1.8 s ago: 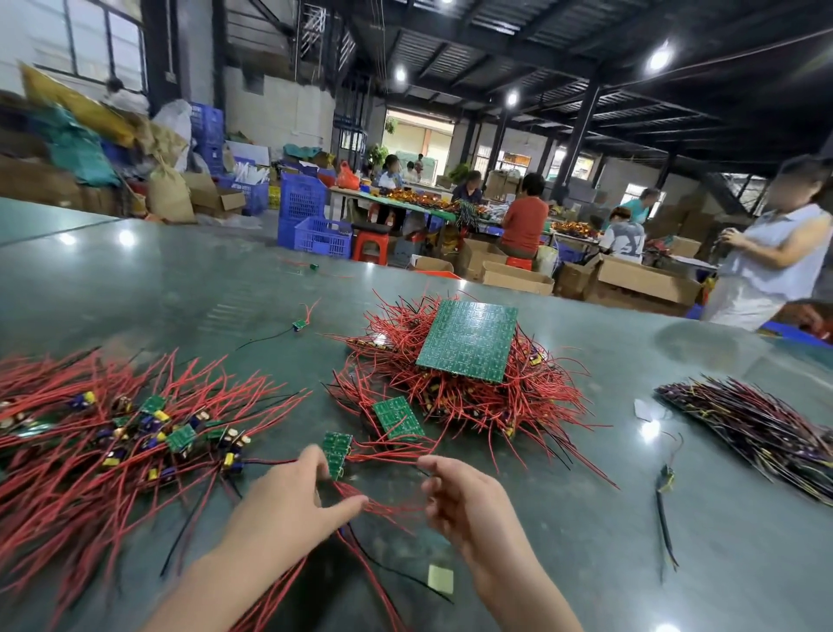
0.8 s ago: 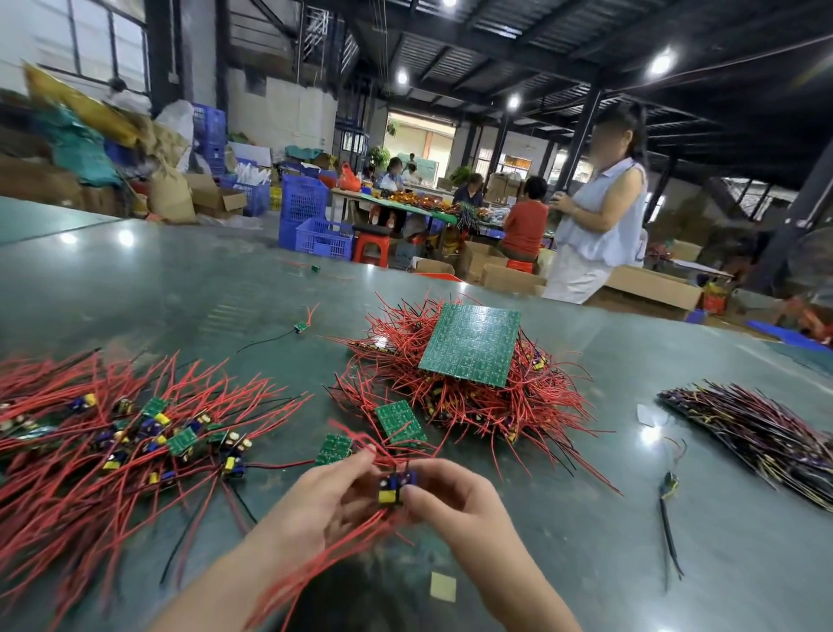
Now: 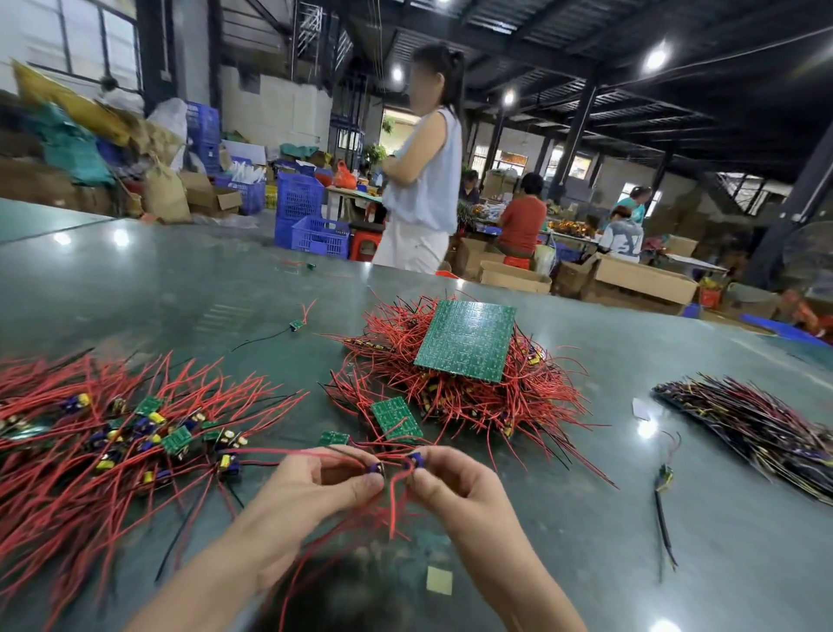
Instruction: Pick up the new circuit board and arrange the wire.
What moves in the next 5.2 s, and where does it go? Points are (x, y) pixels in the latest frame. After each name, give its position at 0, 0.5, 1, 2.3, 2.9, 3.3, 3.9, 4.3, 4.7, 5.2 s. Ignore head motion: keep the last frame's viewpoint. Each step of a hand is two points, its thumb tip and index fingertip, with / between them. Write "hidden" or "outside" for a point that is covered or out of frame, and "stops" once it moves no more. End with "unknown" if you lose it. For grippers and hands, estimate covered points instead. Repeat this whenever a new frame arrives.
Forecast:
small circuit board with yellow transformer and red wires: (414, 460) (427, 450) (413, 481) (413, 482) (397, 480) (382, 476) (406, 483) (402, 487) (400, 492) (385, 493)
small circuit board with yellow transformer and red wires: (375, 469) hidden hidden (291, 476) stops
left hand: (381, 492)/(382, 472) (355, 452)/(356, 410) (398, 486)/(412, 487) (397, 490)/(406, 510) (378, 484)/(388, 501) (365, 479)/(371, 497) (394, 493)/(391, 509) (391, 499)/(390, 515) (399, 508)/(392, 525) (368, 492)/(365, 513)
right hand: (408, 477)/(398, 465) (411, 474)/(418, 455) (397, 483)/(394, 437) (416, 467)/(423, 462) (478, 446)/(472, 444) (496, 428)/(476, 432) (429, 456)/(423, 476) (474, 444)/(463, 435) (473, 449)/(453, 442) (471, 439)/(456, 452)

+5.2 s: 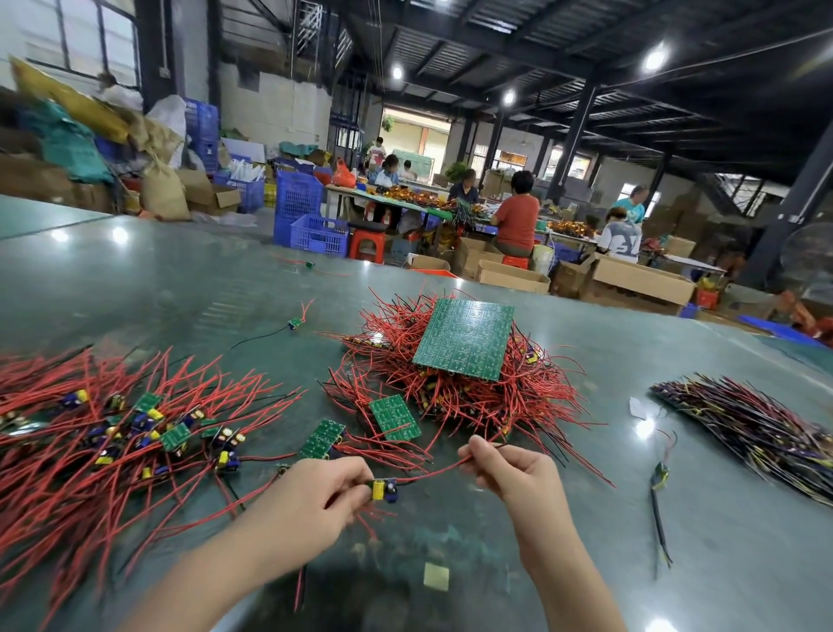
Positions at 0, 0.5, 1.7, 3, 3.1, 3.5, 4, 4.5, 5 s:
small circuit board with yellow transformer and red wires: (383, 490) (391, 452) (451, 444) hidden hidden hidden hidden hidden hidden
small circuit board with yellow transformer and red wires: (282, 469) hidden hidden (351, 455) (383, 476) (389, 486) (396, 500) stops
left hand: (366, 488)/(363, 509) (369, 465)/(380, 489) (349, 455)/(352, 461) (353, 471)/(358, 443) (384, 490)/(381, 448) (407, 503)/(396, 470) (397, 519)/(403, 522) (395, 513)/(399, 519) (408, 518)/(407, 528)
right hand: (469, 436)/(454, 450) (491, 426)/(463, 414) (450, 441)/(443, 456) (389, 493)/(379, 466) (382, 491)/(375, 446) (381, 486)/(379, 467) (392, 477)/(390, 479) (403, 464)/(392, 465) (418, 467)/(416, 459)

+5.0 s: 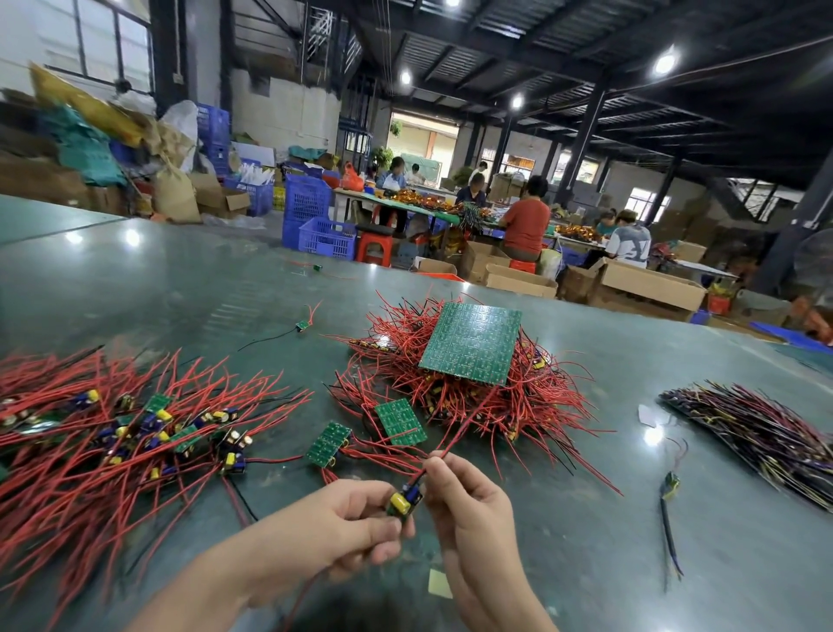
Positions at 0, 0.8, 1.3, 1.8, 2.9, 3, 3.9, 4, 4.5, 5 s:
small circuit board with yellow transformer and red wires: (404, 502) (395, 509) (383, 503) (396, 509) (470, 440) (477, 438) (463, 447) (462, 450) (456, 448) (447, 444)
left hand: (412, 522)/(412, 532) (390, 523)/(398, 537) (367, 511)/(380, 526) (382, 519)/(395, 532) (373, 471)/(387, 501) (376, 480)/(391, 509) (346, 471)/(357, 495) (348, 468)/(358, 488) (363, 513)/(366, 427) (389, 467)/(377, 486)
right hand: (423, 471)/(422, 463) (458, 449)/(454, 444) (498, 430)/(496, 440) (523, 426)/(500, 428) (470, 443)/(468, 432) (477, 444)/(473, 431) (466, 446)/(463, 445) (463, 448)/(459, 447) (456, 449)/(459, 439) (453, 455)/(450, 433)

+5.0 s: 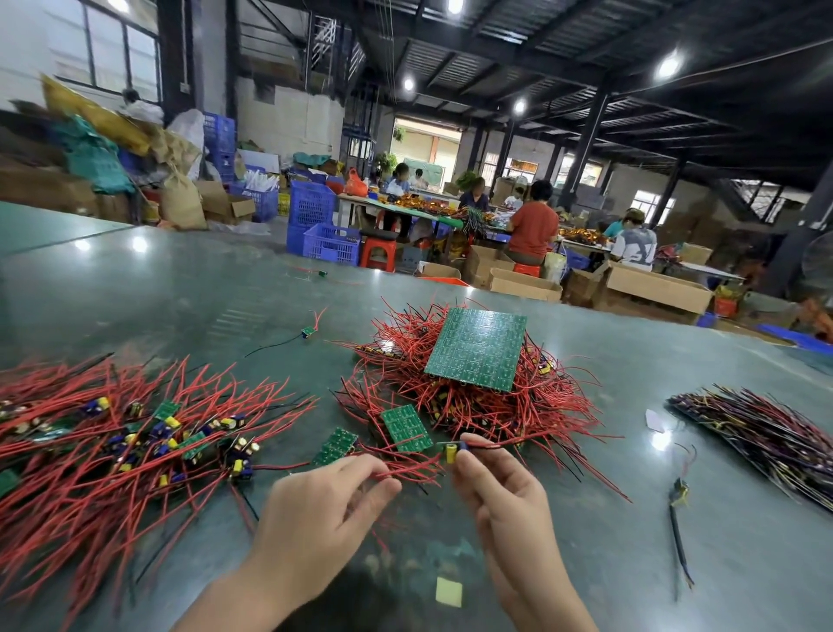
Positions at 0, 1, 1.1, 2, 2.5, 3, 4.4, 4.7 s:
small green circuit board with red and black wires: (346, 440) (346, 440) (346, 440) (346, 440) (349, 464) (414, 461) (417, 477) (417, 475)
small green circuit board with red and black wires: (335, 438) (335, 438) (335, 438) (335, 438) (336, 462) (415, 477) (400, 479) (399, 477)
small green circuit board with red and black wires: (333, 457) (333, 457) (333, 457) (333, 457) (335, 490) (385, 468) (414, 512) (414, 512)
left hand: (396, 476)/(384, 495) (355, 453)/(346, 484) (352, 456)/(351, 452) (331, 448)/(326, 405) (357, 477)/(322, 414) (395, 492)/(374, 406) (404, 510)/(417, 494) (407, 505)/(422, 484)
right hand: (461, 464)/(457, 442) (469, 454)/(472, 442) (466, 454)/(471, 440) (420, 472)/(404, 464) (406, 496)/(386, 494) (414, 478)/(417, 458) (413, 500)/(404, 473) (410, 494)/(404, 475)

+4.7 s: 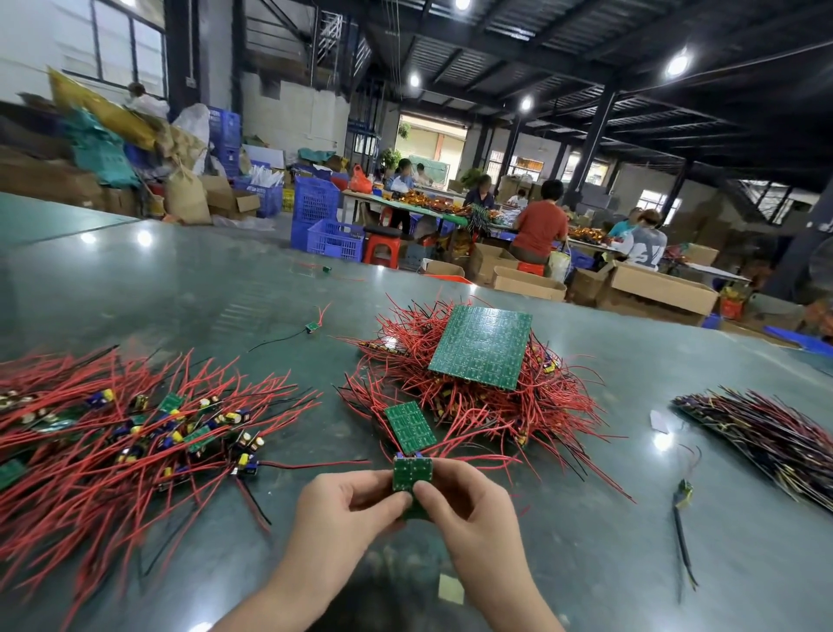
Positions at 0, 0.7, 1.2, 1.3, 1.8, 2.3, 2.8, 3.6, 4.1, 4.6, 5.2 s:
small green circuit board with red and black wires: (422, 472) (474, 448) (426, 457) (427, 456) (432, 457) (412, 475) (412, 474) (420, 475) (415, 478) (393, 467) (385, 476)
small green circuit board with red and black wires: (404, 473) (366, 457) (352, 474) stops
small green circuit board with red and black wires: (418, 508) (456, 470) (414, 478) (413, 477) (402, 478) hidden hidden hidden hidden (373, 486) (373, 486)
left hand: (411, 502)/(426, 481) (367, 478)/(371, 452) (417, 498)/(426, 483) (419, 498)/(429, 488) (404, 492)/(420, 490) (420, 493)/(417, 456) (422, 495)/(417, 445) (417, 469)/(412, 476) (411, 478)/(405, 482) (390, 466)/(383, 455) (379, 473)/(379, 496)
right hand: (413, 490)/(408, 471) (459, 459)/(458, 446) (417, 477)/(410, 463) (417, 478)/(411, 459) (422, 475)/(419, 456) (423, 466)/(400, 474) (423, 474)/(407, 468) (414, 490)/(429, 486) (435, 488)/(446, 489) (464, 469)/(458, 473) (453, 475)/(451, 461)

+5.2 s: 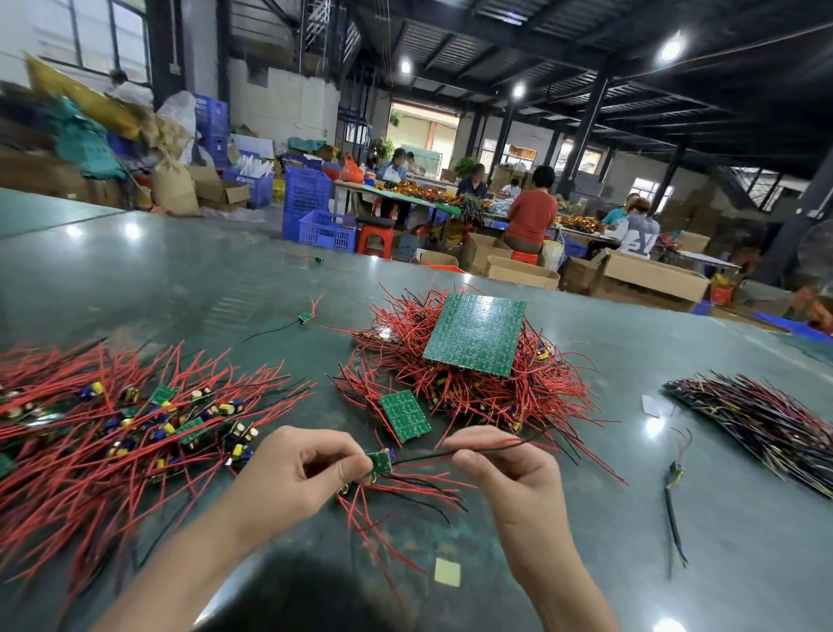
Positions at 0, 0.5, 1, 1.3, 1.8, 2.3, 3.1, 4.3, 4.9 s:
small green circuit board with red and black wires: (379, 463) (369, 443) (364, 452) (358, 446) (384, 441) (402, 485) (436, 460) (453, 451) (437, 455)
left hand: (373, 460)/(373, 483) (361, 452)/(364, 444) (359, 454)/(347, 467) (352, 450)/(347, 450) (371, 451)/(386, 454) (393, 500)/(397, 493) (383, 498)/(385, 499) (356, 472)/(357, 475) (338, 454)/(335, 467)
right hand: (448, 461)/(446, 447) (487, 433)/(482, 423) (477, 430)/(473, 436) (478, 432)/(476, 427) (434, 458)/(426, 419) (401, 476)/(403, 465) (437, 454)/(436, 446) (453, 446)/(456, 436) (429, 453)/(433, 444)

